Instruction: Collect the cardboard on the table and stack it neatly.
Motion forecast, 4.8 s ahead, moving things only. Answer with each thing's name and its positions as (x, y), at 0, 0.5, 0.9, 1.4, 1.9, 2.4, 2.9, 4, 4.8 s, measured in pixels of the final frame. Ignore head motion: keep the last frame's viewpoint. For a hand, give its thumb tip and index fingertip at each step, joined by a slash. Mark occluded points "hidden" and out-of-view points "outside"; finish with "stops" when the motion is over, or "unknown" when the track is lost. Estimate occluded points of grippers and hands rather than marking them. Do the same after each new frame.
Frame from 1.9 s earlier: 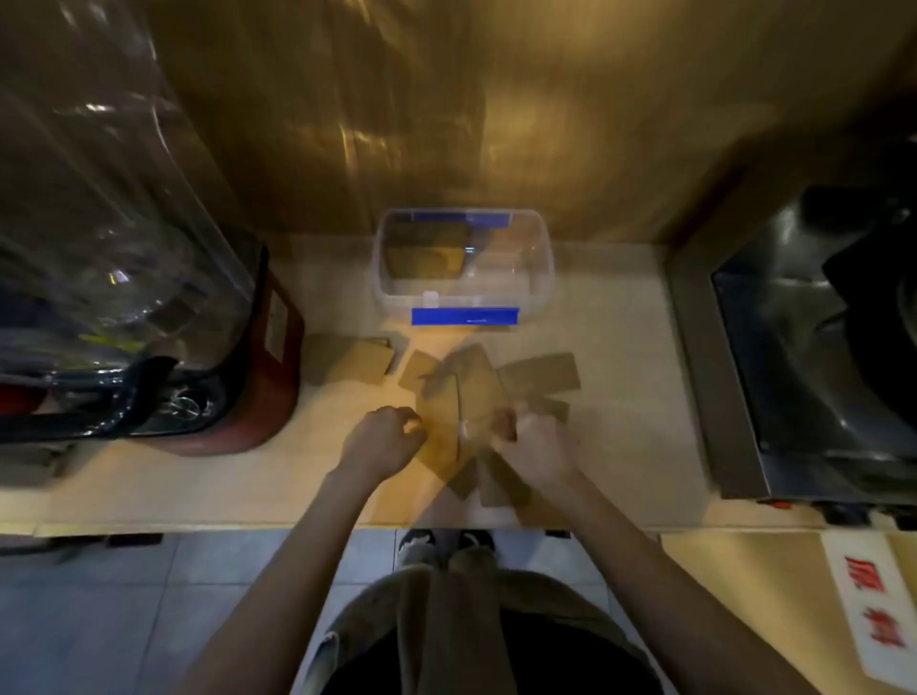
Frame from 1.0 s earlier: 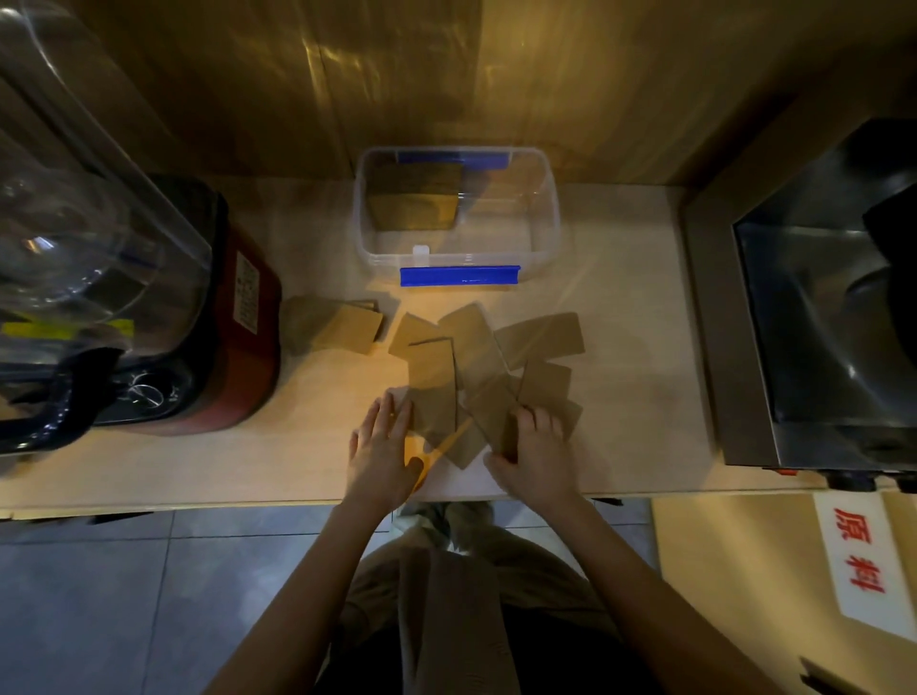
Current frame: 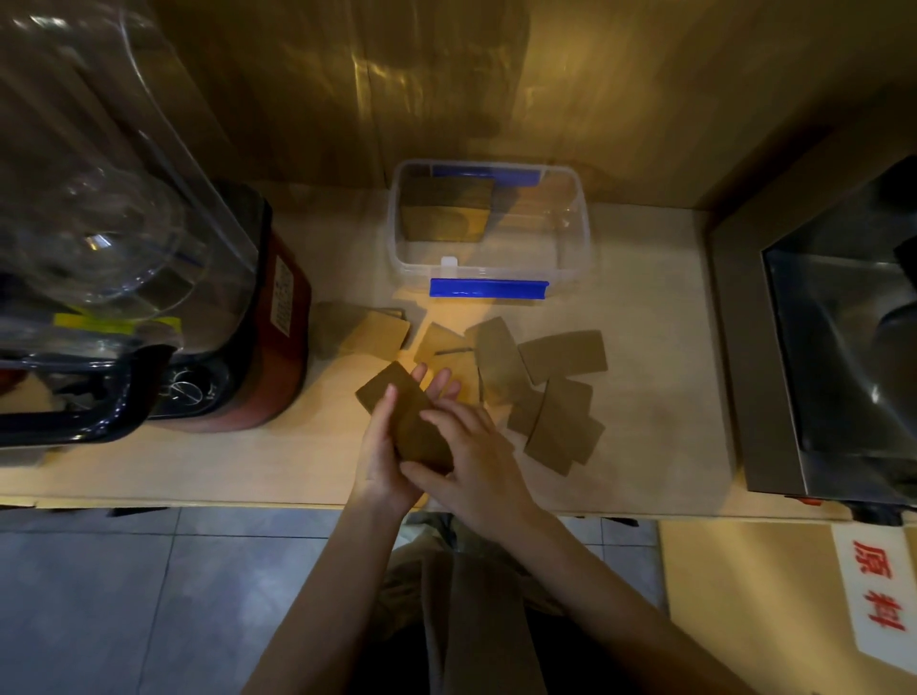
stack of brown cardboard sleeves: (405, 418) (380, 427) (378, 424) (396, 417) (410, 417) (414, 419) (465, 409) (492, 455) (499, 431)
brown cardboard sleeve: (499, 360) (499, 360) (499, 360) (487, 358) (494, 356) (487, 343) (472, 411) hidden hidden
brown cardboard sleeve: (559, 424) (559, 424) (559, 424) (559, 424) (559, 424) (559, 424) (559, 424) (567, 416) (506, 427)
brown cardboard sleeve: (457, 375) (456, 382) (444, 388) (479, 429) stops
left hand: (391, 384)/(429, 364) (377, 386)/(404, 372) (365, 380)/(403, 371) (384, 376)/(421, 365) (398, 378)/(432, 369) (394, 373)/(435, 368) (455, 371)/(492, 364) (484, 407)/(505, 413) (479, 390)/(511, 384)
right hand: (403, 458)/(414, 406) (439, 414)/(475, 398) (432, 432)/(470, 397) (458, 411)/(497, 383) (480, 394)/(519, 368) (480, 379)/(516, 348) (473, 464)/(494, 405) (542, 447)/(594, 431) (501, 485)/(523, 396)

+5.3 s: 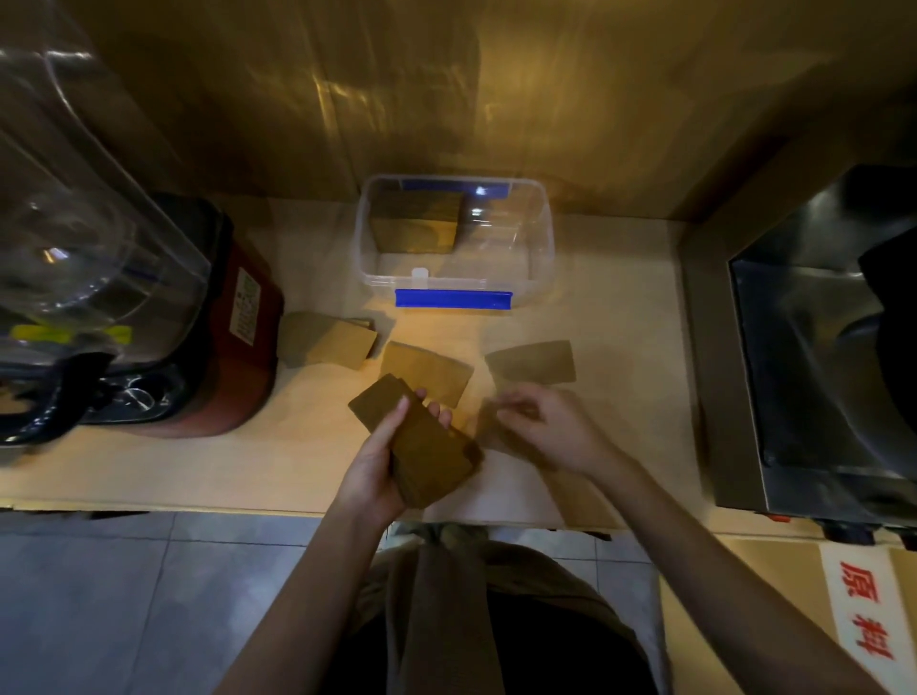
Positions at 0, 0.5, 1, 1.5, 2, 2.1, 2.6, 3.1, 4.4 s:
stack of brown cardboard sleeves: (414, 441) (398, 450) (408, 447) (405, 459) (396, 471) (393, 474) (358, 463) (337, 466) (347, 436)
brown cardboard sleeve: (530, 364) (524, 367) (522, 373) (514, 429) (485, 410) (458, 402) hidden hidden hidden
brown cardboard sleeve: (509, 436) (509, 436) (509, 436) (515, 437) (473, 445) (435, 452) hidden hidden hidden
brown cardboard sleeve: (438, 439) (438, 439) (438, 439) (438, 439) (438, 439) (438, 439) (438, 439) (418, 438) (360, 427)
left hand: (412, 401)/(430, 392) (392, 410)/(414, 401) (404, 403)/(429, 400) (403, 416)/(429, 410) (391, 425)/(421, 420) (383, 432)/(419, 420) (344, 439)/(384, 420) (319, 420)/(352, 416) (303, 402)/(376, 388)
right hand: (496, 413)/(490, 396) (548, 392)/(536, 336) (531, 400)/(545, 364) (526, 459)/(536, 418) (480, 444)/(511, 413) (455, 445)/(480, 407) (354, 506)/(393, 457) (440, 445)/(436, 438) (362, 483)/(382, 438)

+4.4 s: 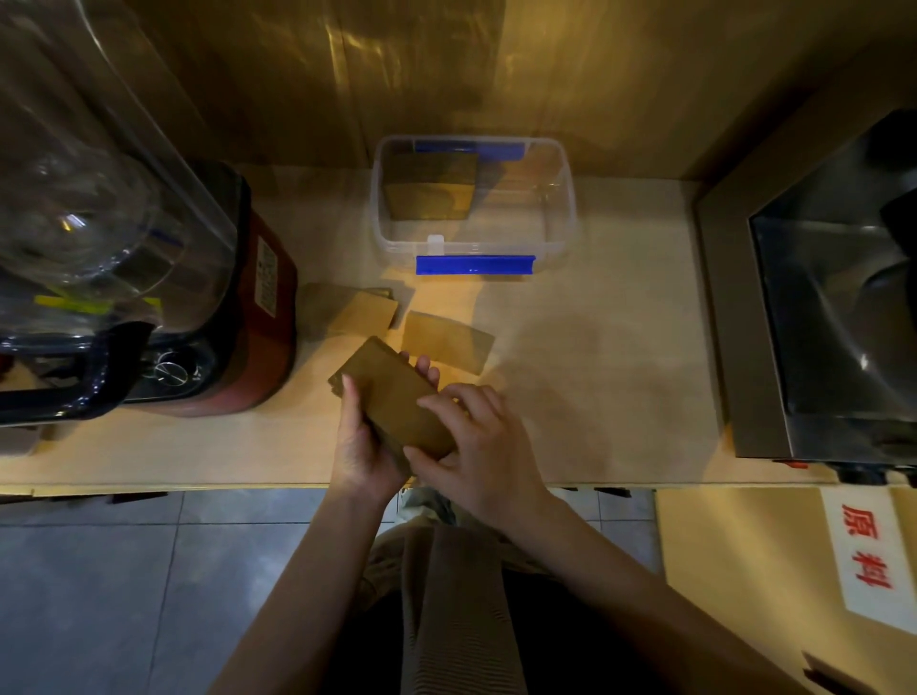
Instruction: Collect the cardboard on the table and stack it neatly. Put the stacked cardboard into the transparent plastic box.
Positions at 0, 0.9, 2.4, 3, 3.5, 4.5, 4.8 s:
stack of brown cardboard sleeves: (393, 401) (356, 403) (432, 387) (497, 398) (485, 380) (482, 379) (466, 377)
left hand: (352, 368)/(415, 354) (300, 367)/(361, 349) (427, 377)/(446, 341) (457, 411)/(460, 368) (461, 404)/(446, 362) (457, 396)/(432, 359) (434, 391)/(425, 366)
right hand: (410, 447)/(425, 403) (462, 372)/(462, 327) (504, 391)/(506, 384) (520, 419)/(515, 386) (506, 400)/(513, 365) (510, 388)/(524, 358) (499, 387)/(501, 365)

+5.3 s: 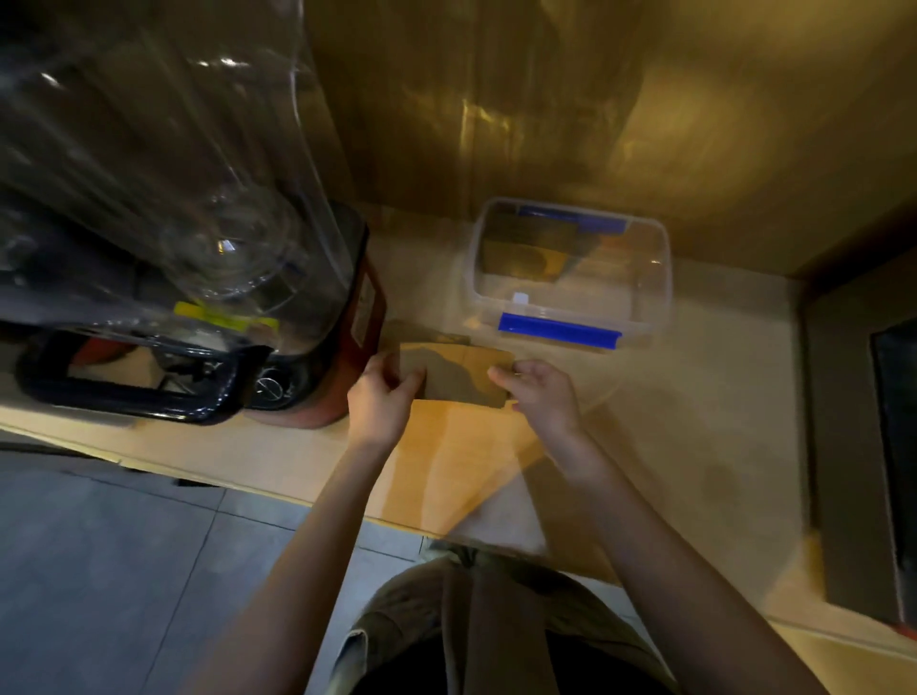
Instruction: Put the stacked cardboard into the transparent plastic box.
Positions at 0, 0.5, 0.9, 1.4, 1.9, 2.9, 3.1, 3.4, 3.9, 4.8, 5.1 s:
stack of brown cardboard sleeves: (456, 374) (435, 349) (438, 355) (439, 359) (441, 362) (530, 422) (541, 439) (542, 434) (542, 432) (540, 424) (541, 358)
left hand: (416, 366)/(395, 354) (411, 355)/(374, 339) (415, 362)/(381, 345) (415, 366)/(386, 351) (411, 366)/(389, 354) (506, 440)/(480, 385) (519, 455)/(499, 405) (527, 454)/(502, 403) (528, 453)/(501, 389) (505, 438)/(492, 392) (502, 368)/(503, 327)
right hand: (489, 369)/(500, 368) (458, 342)/(466, 348) (465, 344)/(463, 353) (447, 348)/(455, 340) (441, 361)/(445, 360) (541, 457)/(555, 410) (549, 470)/(571, 425) (552, 463)/(576, 421) (553, 461)/(586, 412) (570, 454)/(571, 418) (576, 387)/(583, 346)

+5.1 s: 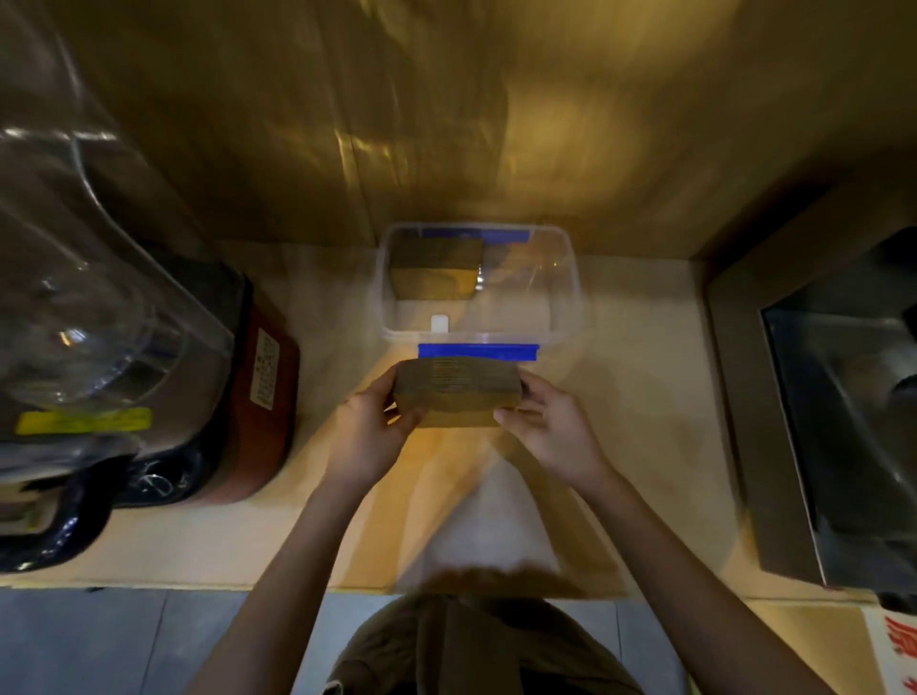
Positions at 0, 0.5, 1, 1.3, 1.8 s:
stack of brown cardboard sleeves: (457, 391) (452, 287) (447, 297) (445, 292) (440, 290)
left hand: (418, 409)/(413, 365) (414, 314)/(412, 265) (414, 305)/(406, 271) (407, 300)/(402, 252) (403, 308)/(391, 254)
right hand: (495, 415)/(497, 371) (487, 314)/(493, 272) (469, 307)/(472, 295) (454, 312)/(465, 283) (452, 299)/(461, 261)

